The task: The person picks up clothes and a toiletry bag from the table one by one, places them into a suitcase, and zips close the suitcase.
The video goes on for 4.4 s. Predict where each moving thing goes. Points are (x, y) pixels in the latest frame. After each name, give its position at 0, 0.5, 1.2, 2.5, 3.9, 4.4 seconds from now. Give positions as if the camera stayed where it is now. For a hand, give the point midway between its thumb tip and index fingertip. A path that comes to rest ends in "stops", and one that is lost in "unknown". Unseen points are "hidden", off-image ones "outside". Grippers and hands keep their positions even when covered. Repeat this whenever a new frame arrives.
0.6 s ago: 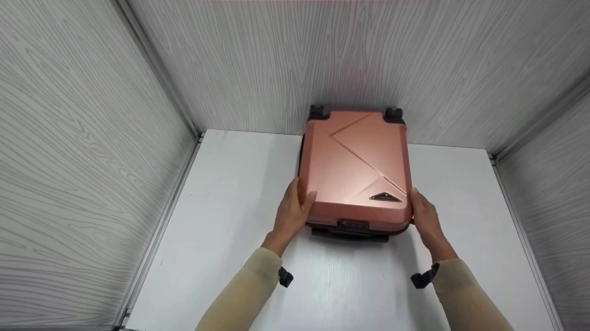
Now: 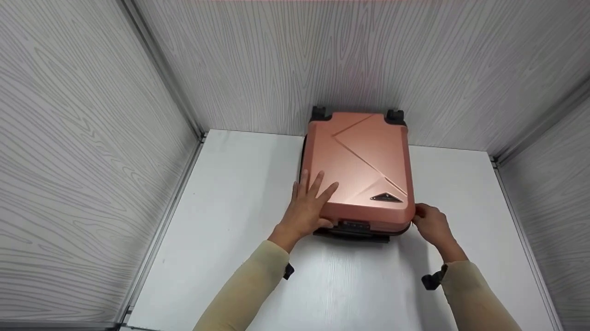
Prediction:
left hand: (330, 200) (331, 198) (330, 197) (329, 196) (312, 193) (311, 193)
right hand: (403, 205) (408, 208) (411, 212) (408, 220) stops

